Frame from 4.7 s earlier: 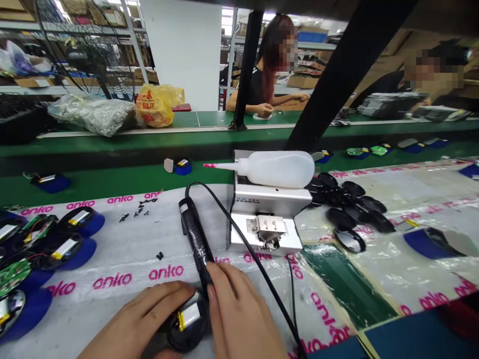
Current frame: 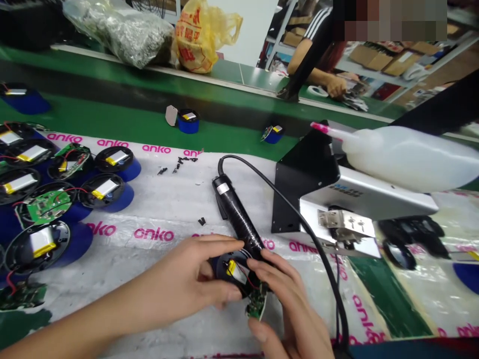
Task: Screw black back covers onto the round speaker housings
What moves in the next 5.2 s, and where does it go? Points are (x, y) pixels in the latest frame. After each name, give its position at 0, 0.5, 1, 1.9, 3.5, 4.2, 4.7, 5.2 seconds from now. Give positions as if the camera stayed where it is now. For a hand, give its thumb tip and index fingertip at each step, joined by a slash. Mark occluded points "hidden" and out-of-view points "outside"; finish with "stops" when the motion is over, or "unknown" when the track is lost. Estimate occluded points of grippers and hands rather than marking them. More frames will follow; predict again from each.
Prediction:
round black back cover: (399, 255) (399, 255) (399, 255) (399, 255) (399, 255) (425, 329) (274, 304) (280, 300)
left hand: (242, 295)/(251, 245) (244, 262)/(248, 249) (230, 268)/(247, 251) (234, 274)/(246, 247) unknown
right hand: (253, 313)/(252, 274) (245, 309)/(242, 272) (243, 291)/(233, 265) (237, 285)/(227, 269) (466, 293)/(444, 280) outside/(430, 303) (275, 325)/(271, 268) (269, 315)/(285, 283)

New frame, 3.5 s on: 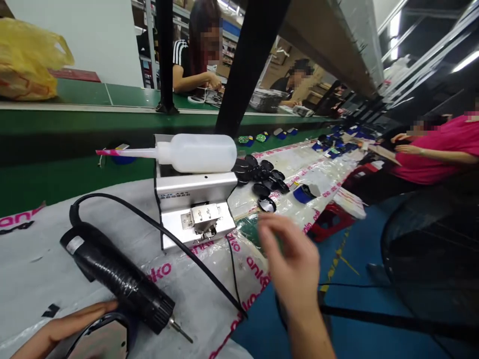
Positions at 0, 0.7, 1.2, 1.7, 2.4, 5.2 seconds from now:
round blue speaker housing with battery and circuit board: hidden hidden (99, 352) outside outside (126, 318)
round black back cover: (266, 205) (261, 266) (163, 345) (165, 337) (134, 353) (138, 312)
black electric screwdriver: (118, 277) (118, 277) (118, 277) (118, 277) (118, 277) (415, 271)
right hand: (261, 232)/(255, 228) (262, 295)/(245, 254) outside/(121, 327) outside/(121, 342) outside/(78, 355) unknown

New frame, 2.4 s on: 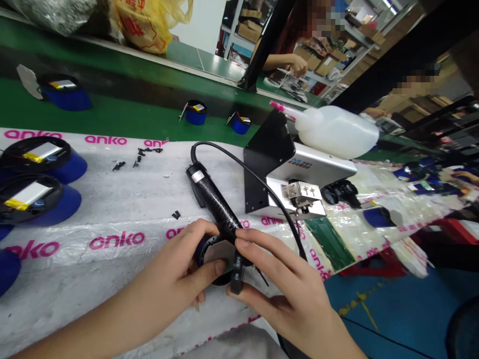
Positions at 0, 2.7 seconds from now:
round blue speaker housing with battery and circuit board: (216, 258) (228, 242)
round black back cover: (238, 267) (225, 243)
left hand: (226, 253)/(222, 245) (247, 233)/(229, 222)

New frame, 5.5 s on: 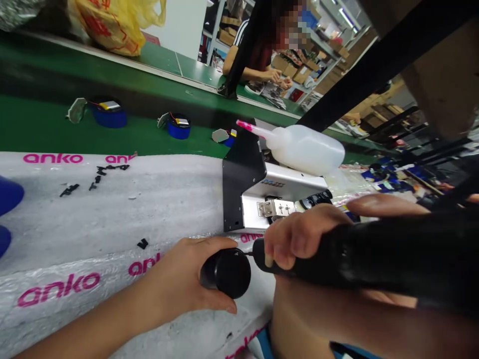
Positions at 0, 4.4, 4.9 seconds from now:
round blue speaker housing with battery and circuit board: (178, 126) (97, 163) (189, 286)
black electric screwdriver: (367, 254) hidden (209, 254)
white glue squeeze bottle with pink tip: (305, 150) (305, 150) (316, 152)
left hand: (240, 311)/(243, 251) (102, 187)/(129, 159) (180, 299)/(197, 238)

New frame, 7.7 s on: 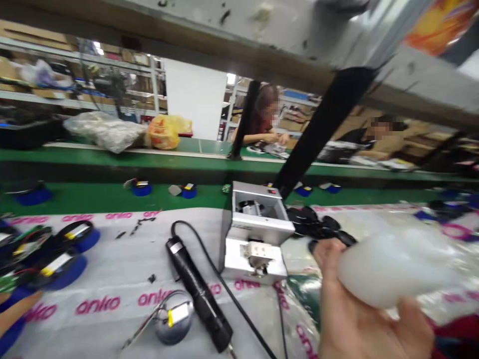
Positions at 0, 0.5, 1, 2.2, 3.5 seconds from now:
round blue speaker housing with battery and circuit board: (174, 317) (175, 317) (167, 320) (155, 307) (163, 309)
white glue squeeze bottle with pink tip: (397, 267) (269, 201) stops
right hand: (406, 288)/(380, 250) (274, 203)/(281, 179) (148, 344)/(139, 314) (173, 279)/(162, 276) (174, 311)/(174, 279)

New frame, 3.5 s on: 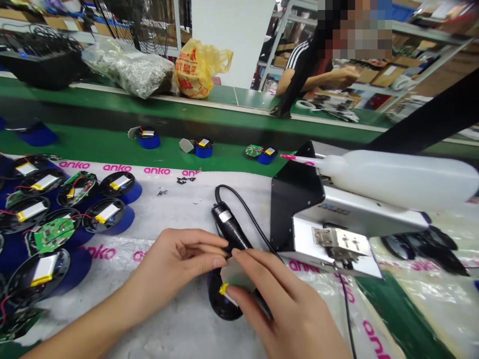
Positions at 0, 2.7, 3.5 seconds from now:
round blue speaker housing with battery and circuit board: (228, 292) (239, 288) (224, 287)
left hand: (225, 258)/(231, 246) (245, 276)/(241, 262) (231, 320)/(248, 267)
right hand: (234, 289)/(232, 255) (247, 328)/(246, 287) (236, 310)/(225, 288)

